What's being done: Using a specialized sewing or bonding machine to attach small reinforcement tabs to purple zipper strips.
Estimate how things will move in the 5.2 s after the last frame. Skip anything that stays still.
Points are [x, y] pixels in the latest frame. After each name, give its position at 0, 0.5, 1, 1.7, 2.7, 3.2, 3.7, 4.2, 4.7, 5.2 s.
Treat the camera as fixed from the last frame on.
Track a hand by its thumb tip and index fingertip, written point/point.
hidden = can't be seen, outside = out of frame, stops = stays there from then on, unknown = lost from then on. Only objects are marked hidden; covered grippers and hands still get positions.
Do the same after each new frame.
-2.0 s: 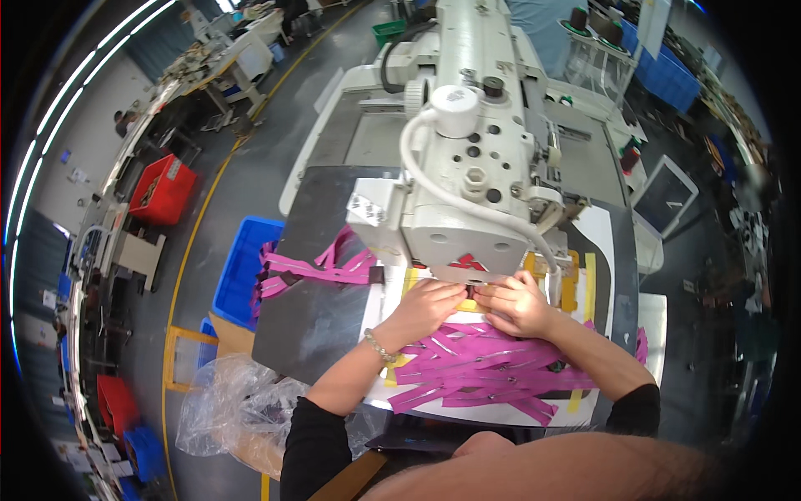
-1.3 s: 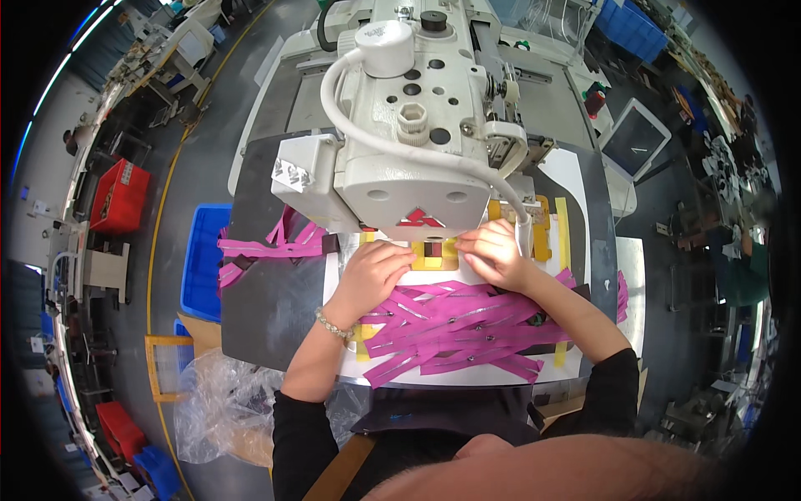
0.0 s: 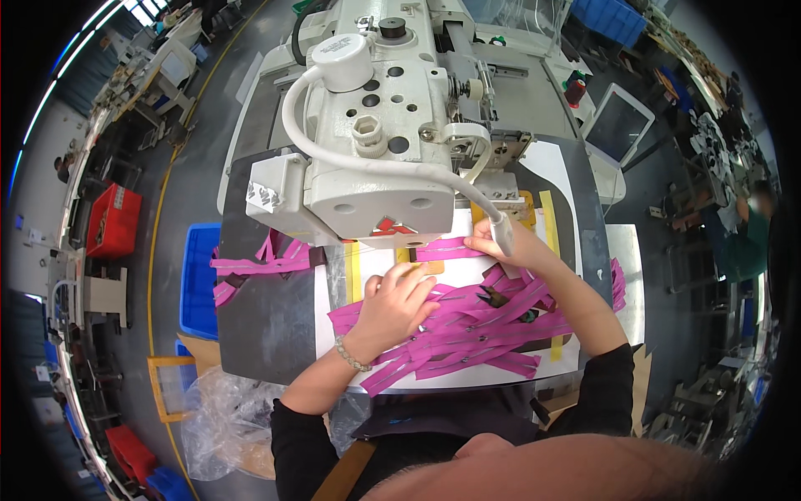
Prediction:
purple zipper strip: [466, 248] [478, 247] [484, 247] [505, 246] [544, 240] [543, 238] [547, 238] [548, 240] [541, 240] [536, 241]
left hand: [434, 306]/[430, 283] [446, 312]/[440, 267] [445, 311]/[441, 267] [442, 317]/[442, 283] [439, 327]/[439, 291] [441, 325]/[438, 292] [440, 324]/[438, 295] [439, 327]/[436, 305] [438, 327]/[443, 303] [430, 324]/[441, 293]
right hand: [465, 246]/[479, 245] [508, 241]/[502, 228] [485, 217]/[481, 201] [464, 265]/[448, 251] [472, 272]/[460, 258] [473, 267]/[459, 253] [473, 266]/[462, 254] [471, 269]/[458, 258] stops

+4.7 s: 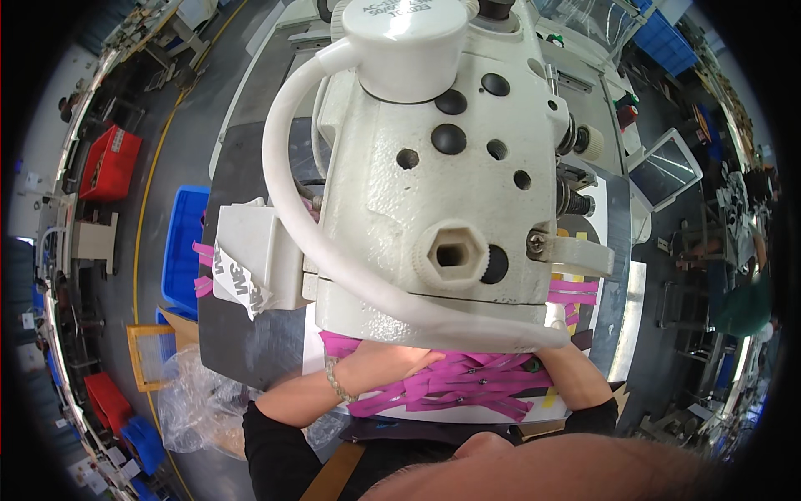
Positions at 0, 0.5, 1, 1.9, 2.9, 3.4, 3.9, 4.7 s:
purple zipper strip: [568, 292] [563, 291] [563, 291] [538, 291] [537, 289] [530, 288] [521, 286] [510, 282]
left hand: [437, 359]/[446, 333] [430, 354]/[448, 325] [440, 361]/[445, 325] [431, 328]/[431, 300] [414, 305]/[430, 283] [418, 303]/[439, 282] [414, 303]/[422, 273] [420, 304]/[421, 283]
right hand: [488, 301]/[475, 286] [484, 304]/[472, 286] [485, 306]/[471, 288] [468, 308]/[457, 292] [464, 307]/[456, 293] [448, 307]/[444, 281] [444, 300]/[443, 279] [442, 303]/[443, 276]

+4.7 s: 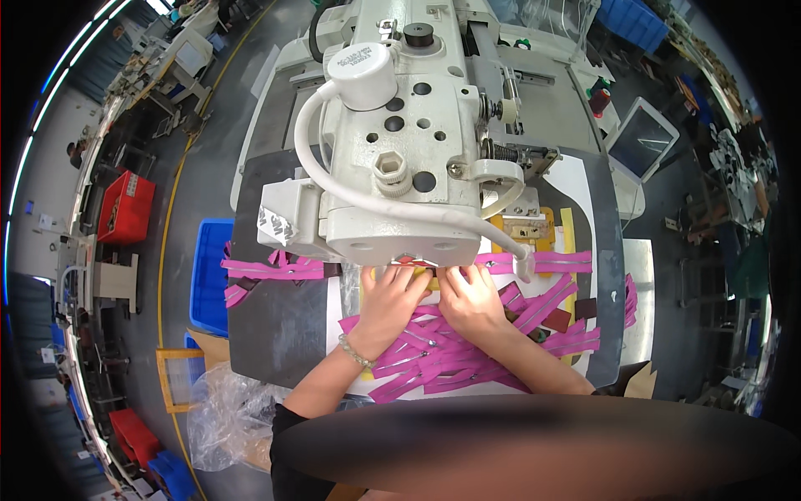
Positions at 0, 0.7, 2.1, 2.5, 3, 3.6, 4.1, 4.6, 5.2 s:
purple zipper strip: [506, 263] [507, 262] [535, 260] [539, 258] [544, 258] [534, 257] [536, 260] [532, 265] [524, 278]
left hand: [429, 293]/[427, 274] [424, 295]/[425, 267] [422, 291]/[424, 264] [420, 289]/[422, 263] [408, 282]/[407, 262] [408, 271]/[402, 261] [410, 279]/[403, 260] [355, 446]/[356, 440] [392, 452]/[385, 451]
right hand: [448, 290]/[446, 265] [447, 293]/[445, 265] [445, 290]/[441, 264] [444, 292]/[441, 265] [450, 293]/[443, 277] [451, 287]/[443, 268] [456, 288]/[447, 271] [455, 301]/[447, 276] [431, 380]/[431, 374]

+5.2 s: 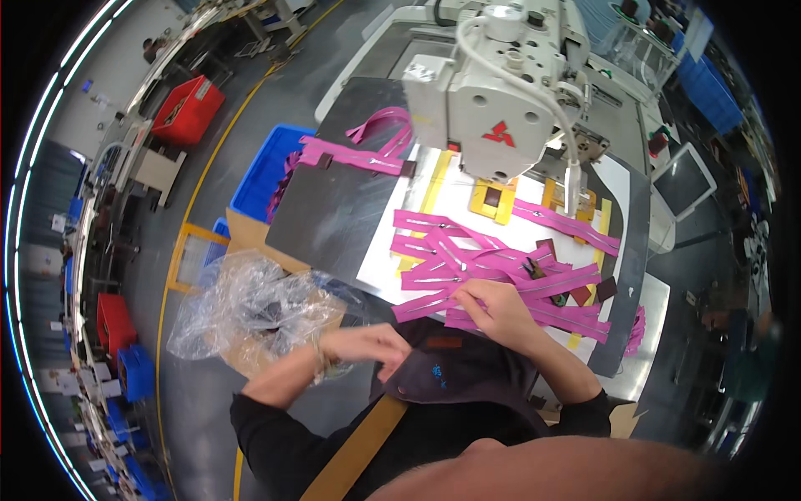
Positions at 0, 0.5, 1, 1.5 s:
left hand: [401, 358]/[391, 359] [420, 305]/[417, 328] [440, 290]/[431, 313] [436, 224]/[439, 211]
right hand: [464, 296]/[463, 293] [488, 282]/[491, 283] [510, 263]/[517, 266] [525, 237]/[530, 206]

